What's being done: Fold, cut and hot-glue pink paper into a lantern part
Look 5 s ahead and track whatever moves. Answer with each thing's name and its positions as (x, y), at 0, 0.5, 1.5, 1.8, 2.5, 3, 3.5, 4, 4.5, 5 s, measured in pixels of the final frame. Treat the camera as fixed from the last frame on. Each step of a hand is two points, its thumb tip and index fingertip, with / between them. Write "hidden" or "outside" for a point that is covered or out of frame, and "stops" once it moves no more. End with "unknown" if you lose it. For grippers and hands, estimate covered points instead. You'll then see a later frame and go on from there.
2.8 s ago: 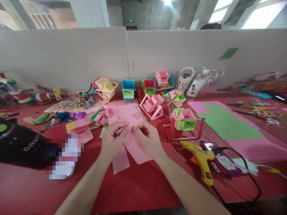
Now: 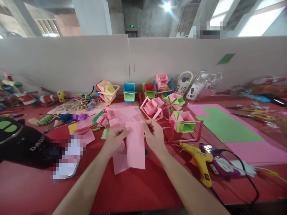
pink paper sheet: (135, 145) (135, 137) (141, 130) (134, 137) (134, 138) (132, 140) (131, 136) stops
left hand: (130, 129)/(124, 138) (132, 129)/(126, 139) (135, 135)/(127, 141) (132, 130)/(125, 139) (130, 131)/(129, 130) (126, 132)/(130, 131) (129, 130)/(125, 122) (131, 133)/(128, 119) (130, 131)/(128, 120) (130, 132)/(130, 123)
right hand: (142, 123)/(144, 129) (147, 120)/(148, 125) (154, 115)/(153, 120) (145, 119)/(144, 123) (133, 132)/(132, 132) (136, 131)/(131, 126) (136, 133)/(129, 128) (134, 129)/(131, 122) (128, 139)/(129, 123) (132, 138)/(130, 123)

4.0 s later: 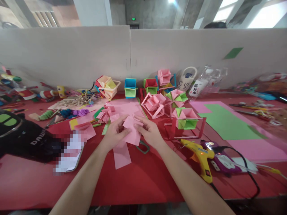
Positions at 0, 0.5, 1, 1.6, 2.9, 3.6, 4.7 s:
pink paper sheet: (132, 130) (130, 131) (131, 132) (129, 133) (132, 134) (133, 137) (134, 141)
left hand: (132, 129)/(130, 115) (131, 127)/(129, 116) (131, 128)/(131, 119) (130, 129)/(131, 124) (129, 130)/(130, 125) (131, 133)/(132, 130) (133, 131)/(128, 135)
right hand: (135, 125)/(132, 118) (129, 134)/(131, 119) (133, 134)/(131, 119) (134, 135)/(127, 120) (134, 123)/(134, 128) (133, 128)/(135, 132) (132, 130)/(134, 132)

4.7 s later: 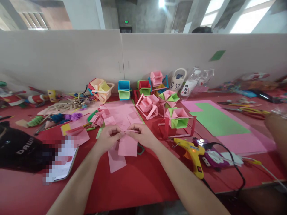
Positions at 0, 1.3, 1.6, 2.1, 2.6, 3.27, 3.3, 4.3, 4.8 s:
pink paper sheet: (128, 143) (129, 143) (129, 144) (129, 143) (130, 137) (124, 131) (124, 131) (126, 134) (126, 134)
left hand: (127, 132)/(122, 138) (125, 130)/(123, 135) (124, 131)/(124, 135) (124, 131)/(125, 135) (126, 132)/(124, 134) (122, 128)/(119, 130) (122, 128)/(119, 130) (125, 137)/(125, 143) (124, 137)/(126, 142)
right hand: (126, 132)/(128, 134) (127, 130)/(126, 132) (127, 131)/(127, 133) (126, 132)/(128, 135) (130, 126)/(131, 128) (125, 144)/(118, 133) (126, 142)/(118, 133) (126, 132)/(129, 133) (128, 130)/(130, 130)

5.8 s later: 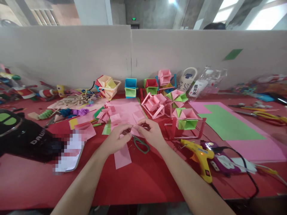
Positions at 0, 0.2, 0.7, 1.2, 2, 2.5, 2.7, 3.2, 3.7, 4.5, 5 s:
left hand: (132, 133)/(135, 133) (134, 129)/(134, 129) (130, 126)/(130, 126) (129, 125)/(131, 125) (129, 126)/(130, 127) (128, 125)/(127, 129) (129, 125)/(129, 126) (127, 121)/(129, 122) (131, 128)/(130, 122) stops

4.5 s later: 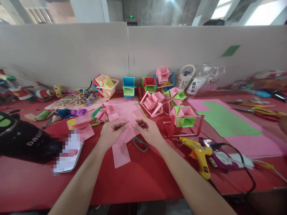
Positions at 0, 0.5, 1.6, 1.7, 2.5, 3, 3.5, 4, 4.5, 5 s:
pink paper sheet: (128, 131) (128, 131) (131, 132) (130, 132) (125, 130) (129, 132) (131, 130) (133, 128) (133, 127) (135, 127)
left hand: (128, 126)/(129, 121) (127, 126)/(128, 121) (130, 127)/(129, 124) (129, 126)/(129, 123) (125, 124)/(124, 120) (126, 129)/(126, 124) (126, 129)/(126, 127) (127, 126)/(126, 122) (126, 125)/(127, 120) (129, 127)/(131, 122)
right hand: (134, 125)/(134, 124) (134, 124)/(136, 124) (136, 122)/(136, 126) (135, 123)/(136, 127) (135, 126)/(140, 132) (138, 122)/(139, 126) (133, 130)/(132, 127) (133, 130)/(132, 129) (133, 124)/(135, 126) (135, 122)/(136, 123)

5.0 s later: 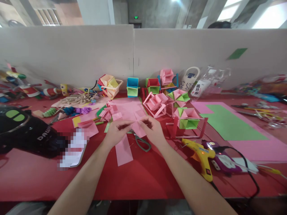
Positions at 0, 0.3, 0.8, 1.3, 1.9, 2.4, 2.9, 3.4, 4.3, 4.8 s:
pink paper sheet: (139, 127) (139, 128) (138, 129) (137, 130) (137, 131) (135, 131) (136, 127) (134, 124) (133, 123) (132, 124)
left hand: (133, 126)/(135, 122) (132, 126)/(135, 121) (132, 127)/(136, 123) (133, 126)/(134, 123) (135, 125)/(135, 125) (133, 124)/(133, 125) (134, 125)/(130, 131) (134, 125)/(131, 129) (134, 124)/(130, 128) (129, 121)/(127, 127)
right hand: (139, 122)/(140, 123) (139, 122)/(140, 124) (138, 123)/(138, 122) (138, 124)/(138, 125) (138, 123)/(139, 126) (137, 124)/(138, 127) (139, 122)/(140, 126) (141, 119)/(141, 122) (135, 125)/(141, 131) (134, 128)/(138, 135)

